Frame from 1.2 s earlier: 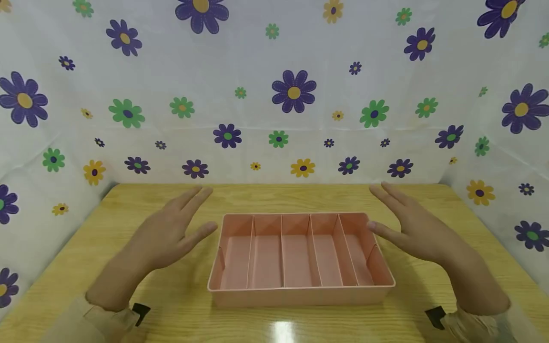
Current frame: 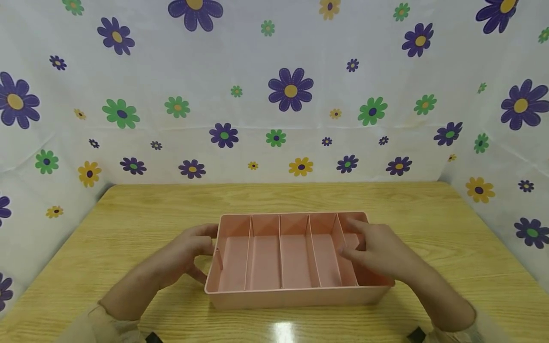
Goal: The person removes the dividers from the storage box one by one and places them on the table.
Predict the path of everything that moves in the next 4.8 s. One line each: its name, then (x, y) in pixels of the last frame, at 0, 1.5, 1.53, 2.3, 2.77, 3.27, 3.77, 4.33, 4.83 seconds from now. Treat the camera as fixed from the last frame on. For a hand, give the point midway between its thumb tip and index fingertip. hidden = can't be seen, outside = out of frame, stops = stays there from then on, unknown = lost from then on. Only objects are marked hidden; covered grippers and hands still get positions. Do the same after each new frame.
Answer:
pink divider: (345, 249) (344, 250) (344, 250) (347, 247) (351, 241) (367, 223) (407, 192) (399, 202) (399, 232)
right hand: (327, 230) (329, 235) (329, 235) (330, 230) (337, 222) (357, 206) (394, 181) (393, 204) (389, 227)

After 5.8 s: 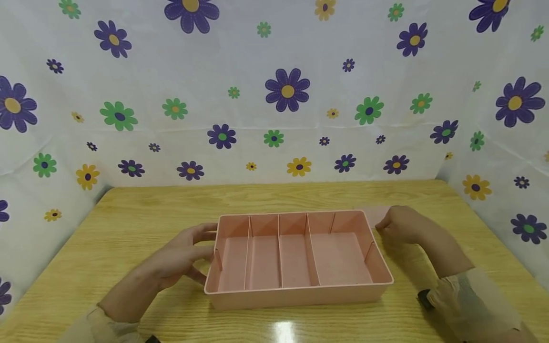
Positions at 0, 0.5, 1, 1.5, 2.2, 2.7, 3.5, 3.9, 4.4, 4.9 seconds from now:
pink divider: (386, 216) (377, 203) (373, 191) stops
right hand: (364, 227) (357, 210) (353, 200) (353, 197) (376, 180) (329, 187) (294, 235) (299, 257) (299, 252) (298, 240)

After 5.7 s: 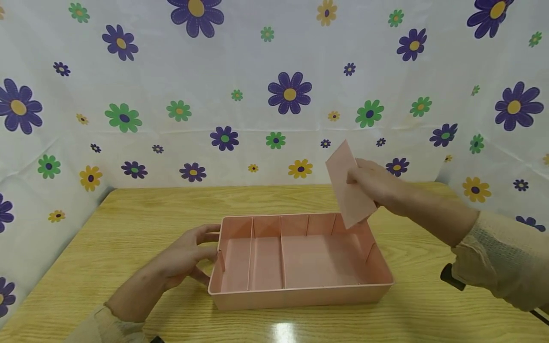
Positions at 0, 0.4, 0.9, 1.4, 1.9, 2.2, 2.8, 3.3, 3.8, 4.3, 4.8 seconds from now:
pink storage box: (299, 261) (300, 261) (300, 260) (299, 259) (289, 259) (284, 256) stops
pink divider: (351, 184) (379, 170) (389, 193) (386, 213) (387, 219) (388, 217) (384, 211) stops
left hand: (220, 236) (220, 235) (220, 234) (220, 233) (217, 229) stops
right hand: (333, 177) (367, 171) (371, 195) (374, 216) (372, 218) (370, 214) (366, 207) stops

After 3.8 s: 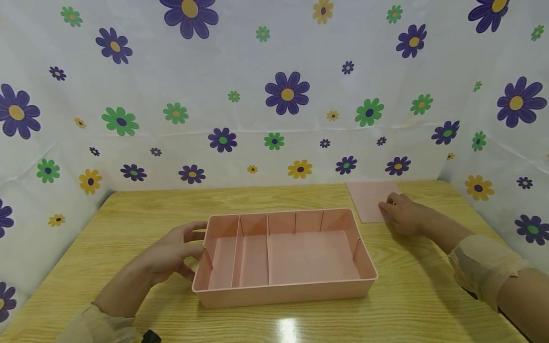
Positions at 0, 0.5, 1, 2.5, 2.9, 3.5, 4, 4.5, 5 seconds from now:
pink divider: (268, 250) (268, 250) (268, 250) (268, 250) (268, 250) (266, 251) (263, 245) (264, 224) (305, 197)
right hand: (368, 207) (368, 207) (368, 206) (281, 213) (255, 243) (260, 258) (260, 247) (265, 224) (303, 192)

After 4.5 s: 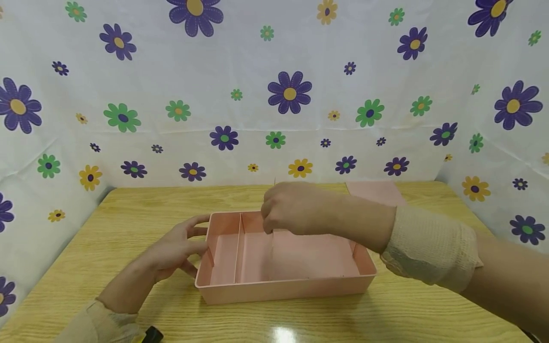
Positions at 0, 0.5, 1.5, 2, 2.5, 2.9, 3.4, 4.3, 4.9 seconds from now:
pink divider: (274, 219) (311, 194) (383, 203) (394, 241) (397, 241) (395, 237) stops
right hand: (267, 222) (305, 190) (371, 200) (376, 238) (373, 240) (370, 235) stops

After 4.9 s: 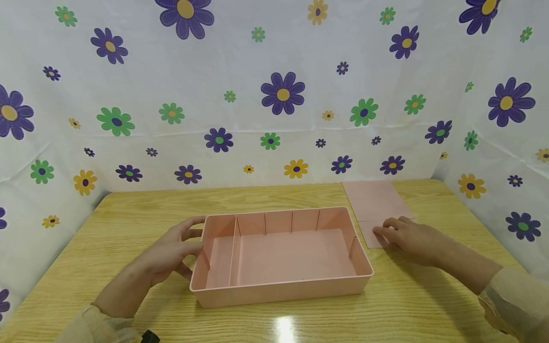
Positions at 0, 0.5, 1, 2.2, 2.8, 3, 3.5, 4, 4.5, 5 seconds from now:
pink divider: (391, 233) (375, 235) stops
pink divider: (234, 251) (234, 251) (234, 251) (233, 261) (233, 258) (233, 257) (231, 249) (236, 217) (280, 198) (347, 185)
right hand: (365, 233) (354, 208) (285, 215) (229, 255) unknown

